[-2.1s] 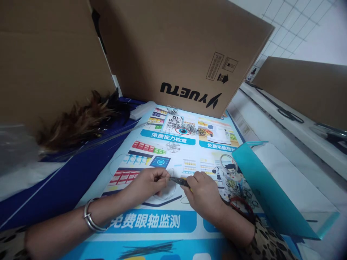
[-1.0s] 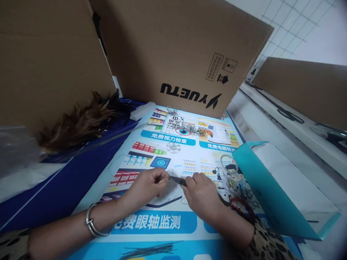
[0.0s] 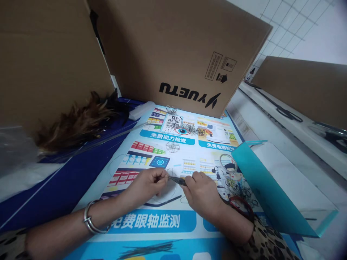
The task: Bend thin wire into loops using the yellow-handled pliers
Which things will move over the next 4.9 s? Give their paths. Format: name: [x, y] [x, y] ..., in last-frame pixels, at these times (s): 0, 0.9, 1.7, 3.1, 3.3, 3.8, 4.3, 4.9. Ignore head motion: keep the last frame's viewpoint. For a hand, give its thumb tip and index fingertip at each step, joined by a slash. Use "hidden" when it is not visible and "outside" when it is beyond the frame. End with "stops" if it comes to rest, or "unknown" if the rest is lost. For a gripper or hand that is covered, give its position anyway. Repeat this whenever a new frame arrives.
yellow-handled pliers: [183, 182] [187, 183] [187, 182] [192, 174] [190, 176] [189, 177] stops
thin wire loop: [168, 183] [164, 177] [165, 178] [169, 176] [169, 177] [168, 178] [167, 177] [170, 179]
left hand: [167, 180]/[164, 186] [164, 166]/[162, 172] [165, 165]/[164, 172] [169, 174]/[165, 181] [169, 177]/[166, 183] [168, 173]/[166, 180] [167, 169]/[166, 175] [169, 173]/[170, 172]
right hand: [184, 186]/[187, 184] [184, 186]/[188, 183] [185, 185]/[190, 182] [189, 178]/[190, 174] [187, 180]/[189, 176] [188, 181]/[191, 180] [186, 182]/[192, 187] [186, 183]/[193, 190]

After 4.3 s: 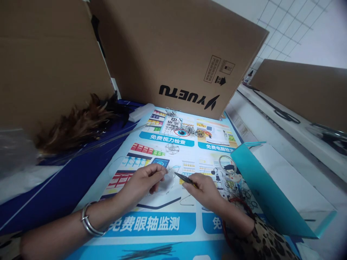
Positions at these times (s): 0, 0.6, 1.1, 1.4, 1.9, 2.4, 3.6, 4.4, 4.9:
yellow-handled pliers: [188, 180] [188, 181] [183, 186] stops
thin wire loop: [167, 179] [170, 181] [162, 188] stops
left hand: [167, 171]/[166, 177] [168, 174]/[169, 173] [169, 180]/[164, 180] [169, 179]/[167, 179] [170, 183]/[170, 184] [170, 178]/[168, 185] [169, 176]/[170, 179] stops
right hand: [185, 184]/[192, 189] [185, 185]/[193, 192] [181, 190]/[190, 196] [181, 190]/[188, 195] stops

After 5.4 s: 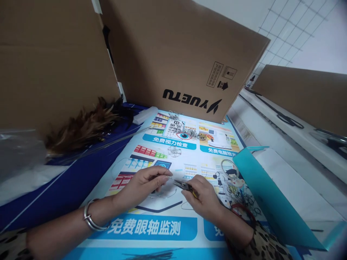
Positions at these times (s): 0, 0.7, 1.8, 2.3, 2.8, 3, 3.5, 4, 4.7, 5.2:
left hand: [167, 177]/[171, 176] [168, 184]/[174, 183] [171, 181]/[172, 182] unknown
right hand: [185, 192]/[185, 186] [184, 194]/[184, 186] [185, 192]/[189, 197] [184, 192]/[189, 199] [183, 194]/[190, 200] [183, 196]/[188, 198] [183, 195]/[187, 194] stops

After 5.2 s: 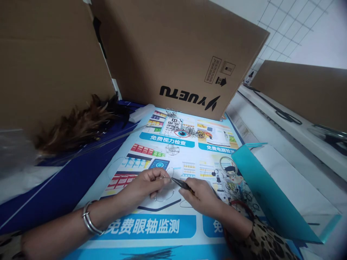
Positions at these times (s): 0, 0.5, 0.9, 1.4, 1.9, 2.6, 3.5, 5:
yellow-handled pliers: [184, 186] [185, 187] [187, 185] [203, 193] [198, 195] [189, 150] [171, 145] [175, 141]
thin wire loop: [165, 188] [165, 189] [164, 188] [162, 183] [163, 184] [160, 165] [161, 150] [165, 148]
left hand: [169, 178]/[167, 182] [169, 180]/[168, 184] [168, 178]/[167, 182] [165, 174]/[165, 176] [166, 173]/[165, 176] [163, 151]/[162, 157] [161, 137]/[161, 136] [161, 138]/[164, 140]
right hand: [182, 190]/[188, 192] [183, 191]/[189, 194] [184, 189]/[188, 190] [206, 198]/[209, 195] [205, 191]/[206, 197] [184, 158]/[184, 155] [169, 148]/[166, 147] [172, 145]/[172, 145]

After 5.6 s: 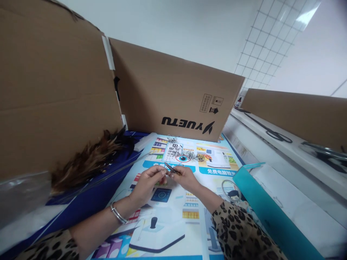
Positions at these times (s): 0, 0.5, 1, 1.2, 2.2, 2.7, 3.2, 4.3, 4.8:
left hand: [167, 172]/[168, 173] [165, 171]/[167, 173] [163, 170]/[163, 172] stops
right hand: [171, 175]/[171, 176] [176, 170]/[176, 173] [175, 173]/[174, 172] [175, 174]/[173, 172] [177, 173]/[176, 170] [178, 172]/[178, 170] [178, 173]/[177, 172] [177, 173]/[176, 170] [178, 172]/[177, 169]

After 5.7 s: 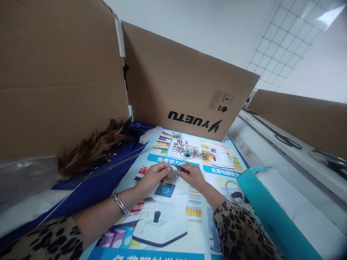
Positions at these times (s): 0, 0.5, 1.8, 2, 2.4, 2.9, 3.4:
yellow-handled pliers: [182, 170] [182, 169] [181, 170] [181, 170] [183, 170] [189, 177] [190, 181]
thin wire loop: [172, 175] [171, 175] [171, 175] [170, 175] [171, 175] [174, 179] [176, 184]
left hand: [171, 169]/[171, 172] [170, 168]/[169, 172] [170, 169]/[171, 172] [170, 168]/[170, 171] [170, 168]/[171, 171] [174, 173]/[174, 177] [176, 179]/[176, 183]
right hand: [180, 172]/[179, 170] [182, 171]/[179, 168] [183, 171]/[180, 168] [183, 171]/[180, 168] [185, 171]/[183, 169] [192, 178]/[190, 176] [192, 182]/[191, 181]

